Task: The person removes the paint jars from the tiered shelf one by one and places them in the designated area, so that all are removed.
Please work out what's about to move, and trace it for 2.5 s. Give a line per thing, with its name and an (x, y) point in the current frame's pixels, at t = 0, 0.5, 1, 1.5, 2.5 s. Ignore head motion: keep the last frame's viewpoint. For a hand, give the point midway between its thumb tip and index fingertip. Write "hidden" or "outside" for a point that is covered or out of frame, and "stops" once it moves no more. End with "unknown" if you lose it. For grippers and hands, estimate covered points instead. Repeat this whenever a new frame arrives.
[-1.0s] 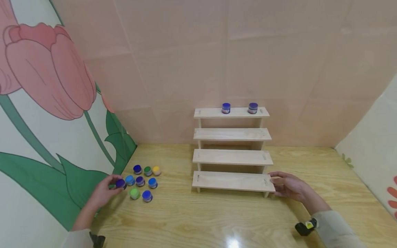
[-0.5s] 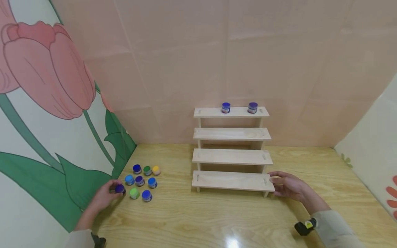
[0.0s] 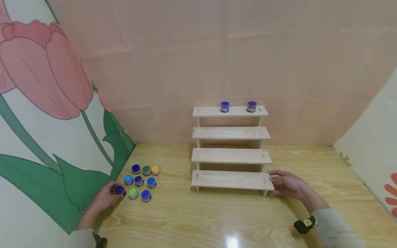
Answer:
left hand: (128, 190) (134, 174) (165, 152) (188, 134) (217, 107)

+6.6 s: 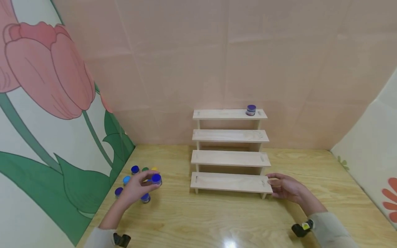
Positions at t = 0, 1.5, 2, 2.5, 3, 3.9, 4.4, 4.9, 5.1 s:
blue paint jar: (156, 179) (138, 205) (137, 211) stops
left hand: (167, 178) (148, 205) (146, 212) (148, 200) (178, 170) (211, 139) (224, 127) (235, 117) (240, 113)

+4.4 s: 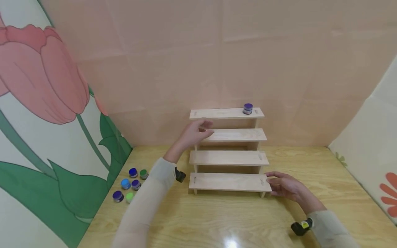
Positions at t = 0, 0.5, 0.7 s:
left hand: (221, 127) (232, 116) (237, 112)

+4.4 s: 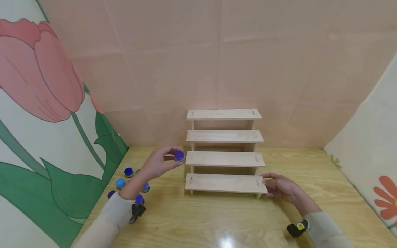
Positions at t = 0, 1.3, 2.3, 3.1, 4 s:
violet paint jar: (179, 156) (144, 195) (117, 216) (113, 216) (118, 212)
left hand: (189, 157) (153, 194) (126, 214) (122, 214) (126, 210)

